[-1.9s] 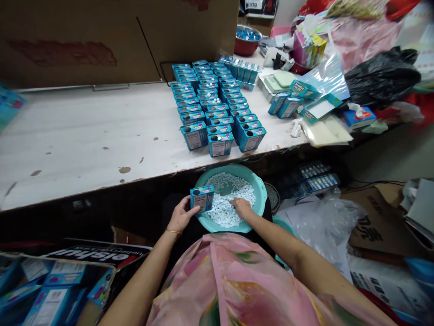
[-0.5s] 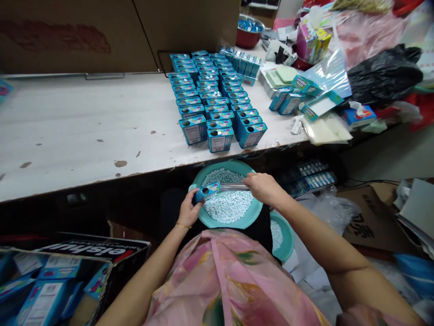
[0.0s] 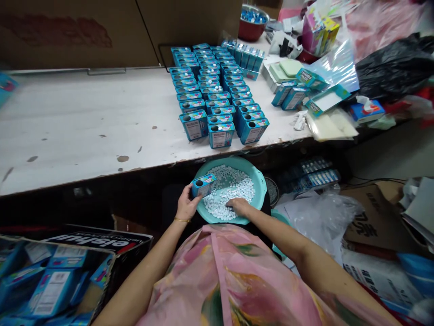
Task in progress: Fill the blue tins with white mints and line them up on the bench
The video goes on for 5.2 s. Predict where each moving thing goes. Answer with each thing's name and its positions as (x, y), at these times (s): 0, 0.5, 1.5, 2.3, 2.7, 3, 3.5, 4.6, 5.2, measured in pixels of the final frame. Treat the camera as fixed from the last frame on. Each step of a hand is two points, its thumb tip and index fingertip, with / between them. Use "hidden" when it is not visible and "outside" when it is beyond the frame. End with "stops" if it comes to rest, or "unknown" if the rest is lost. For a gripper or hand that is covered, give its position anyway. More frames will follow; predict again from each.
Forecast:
metal scoop: (224, 206) (229, 190) (227, 192) (223, 191) (220, 191) (241, 186) (226, 199) (232, 182) (233, 190)
blue mint tin: (203, 186) (208, 188) (205, 190) (208, 189) (209, 191) (207, 190) (198, 180) (197, 182) (193, 136)
left hand: (203, 194)/(197, 184) (205, 195)/(201, 185) (201, 198)/(197, 188) (205, 197)/(202, 187) (205, 198)/(204, 188) (203, 199)/(199, 189) (196, 190)/(190, 180) (191, 191)/(187, 179) (147, 169)/(126, 156)
right hand: (233, 207)/(227, 207) (242, 192)/(234, 190) (238, 195)/(234, 196) unknown

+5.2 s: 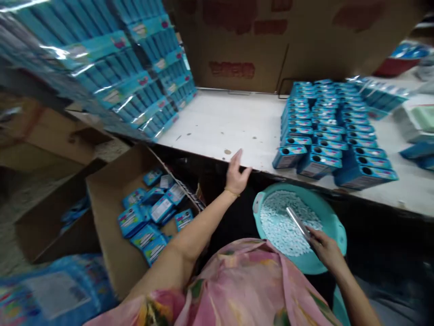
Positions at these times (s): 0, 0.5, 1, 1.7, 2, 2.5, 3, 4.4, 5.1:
metal scoop: (298, 224) (283, 225) (303, 210) (281, 235) (300, 226) (301, 220) (301, 220) (300, 221) (294, 219)
blue mint tin: (176, 193) (174, 192) (204, 211) (245, 224) (266, 205) (279, 213) (279, 213) (281, 212) (274, 205)
left hand: (246, 167)/(239, 152) (184, 200)/(175, 186) (209, 216)/(214, 200) (245, 229)/(248, 216) (268, 212)/(265, 199) (280, 218)/(282, 207) (279, 219)/(281, 208) (281, 217)/(281, 207) (276, 213)/(272, 201)
right hand: (307, 236)/(301, 229) (293, 234)/(288, 229) (313, 224)/(305, 215) (291, 242)/(282, 234) (315, 238)/(304, 229) (318, 224)/(306, 221) (322, 226)/(314, 223) (319, 232)/(309, 232) (310, 230)/(302, 226)

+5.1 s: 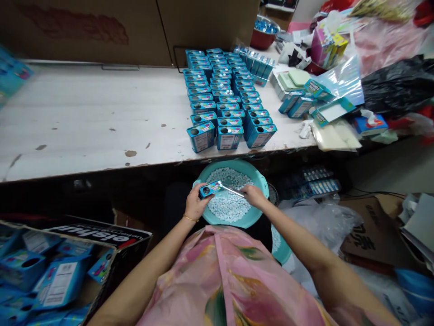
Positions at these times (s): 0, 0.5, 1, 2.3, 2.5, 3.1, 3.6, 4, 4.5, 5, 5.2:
metal scoop: (233, 191) (230, 209) (229, 194) (230, 209) (234, 203) (231, 198) (250, 194) (240, 198) (236, 200) (236, 191) (241, 182)
blue mint tin: (210, 189) (209, 189) (216, 192) (211, 192) (212, 192) (216, 195) (212, 191) (204, 145) (202, 134) stops
left hand: (213, 195)/(208, 185) (212, 194)/(206, 185) (218, 196)/(214, 187) (213, 197)/(207, 188) (214, 197)/(209, 188) (217, 199)/(215, 190) (207, 196)/(212, 187) (207, 155)/(196, 143) (209, 136)/(196, 112) (67, 174)/(6, 167) (42, 260)/(0, 265)
right hand: (245, 193)/(239, 193) (239, 209)/(233, 208) (243, 195)/(239, 199) (241, 209)/(233, 209) (249, 205)/(238, 204) (241, 198)/(236, 203) (261, 198)/(252, 197) (251, 201)/(243, 200) (246, 201)/(238, 202) (246, 193)/(241, 193) (250, 187)/(249, 189)

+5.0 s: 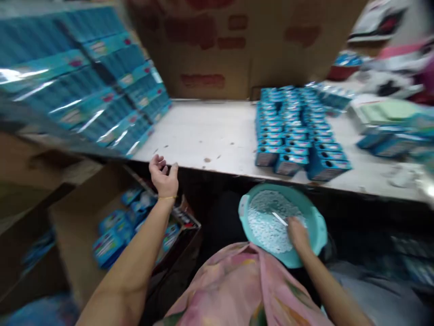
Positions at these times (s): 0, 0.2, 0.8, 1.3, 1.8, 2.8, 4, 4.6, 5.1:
metal scoop: (280, 219) (288, 212) (262, 236) (281, 222) (288, 218) (285, 213) (277, 225) (275, 211) (294, 217)
blue mint tin: hidden hidden (137, 210) (247, 204) (257, 203) (266, 218) (252, 206) (254, 208) (263, 209)
left hand: (177, 167)/(158, 158) (145, 215)/(131, 209) (137, 202)/(132, 195) (249, 210)/(244, 197) (249, 200)/(252, 197) (263, 222)/(264, 212) (252, 211)/(248, 202) (257, 215)/(255, 205) (262, 215)/(260, 206)
right hand: (292, 227)/(286, 224) (298, 221)/(296, 223) (272, 241)/(264, 239) (295, 233)/(286, 230) (304, 229)/(293, 225) (300, 209)/(293, 208) (292, 234)/(285, 231) (293, 214)/(286, 210) (313, 223)/(305, 223)

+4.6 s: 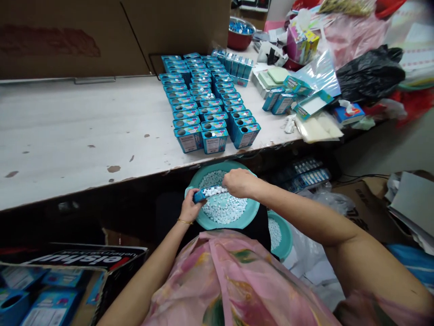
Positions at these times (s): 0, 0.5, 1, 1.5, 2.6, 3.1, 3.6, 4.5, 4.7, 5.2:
metal scoop: (216, 191) (233, 188) (224, 197) (222, 201) (229, 182) (216, 204) (226, 192) (233, 186) (223, 194) (222, 202)
blue mint tin: (201, 196) (209, 193) (205, 195) (196, 188) (203, 191) (197, 191) (201, 192) (201, 193) (198, 194) (190, 195)
left hand: (206, 200)/(201, 192) (210, 198)/(206, 190) (206, 200)/(200, 192) (199, 194)/(192, 187) (203, 196)/(198, 188) (197, 197)/(191, 191) (200, 197)/(195, 190) (194, 200)/(193, 191) (196, 200)/(191, 191) (190, 201)/(183, 194)
right hand: (231, 187)/(225, 185) (247, 186)/(243, 188) (234, 204)/(232, 206) (237, 202)/(231, 200) (242, 181)/(238, 183) (226, 205)/(221, 206) (239, 193)/(233, 194) (243, 186)/(238, 188) (233, 197)/(228, 197) (234, 202)/(230, 202)

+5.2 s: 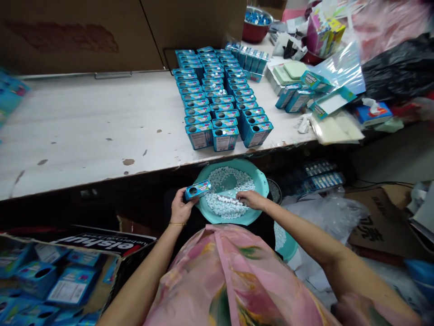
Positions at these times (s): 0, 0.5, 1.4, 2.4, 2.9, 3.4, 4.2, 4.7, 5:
metal scoop: (229, 200) (220, 190) (230, 197) (228, 199) (235, 194) (220, 187) (230, 190) (226, 208) (232, 194)
blue mint tin: (197, 191) (206, 193) (202, 146) stops
blue mint tin: (85, 258) (85, 258) (85, 258) (85, 251) outside (212, 208) (195, 205) (195, 198) (199, 185)
left hand: (198, 197)/(191, 189) (207, 198)/(203, 189) (209, 153)/(187, 134) (105, 246)/(87, 240) outside (210, 203)/(207, 197) (194, 207)/(190, 200) (192, 200)/(187, 193) (202, 192)/(195, 183)
right hand: (241, 201)/(236, 201) (236, 190)/(232, 193) (242, 198)/(236, 199) (239, 202)/(234, 202) (242, 198)/(238, 196) (220, 197)/(217, 196) (240, 199)/(235, 198) (235, 209)/(228, 208) (245, 199)/(237, 196)

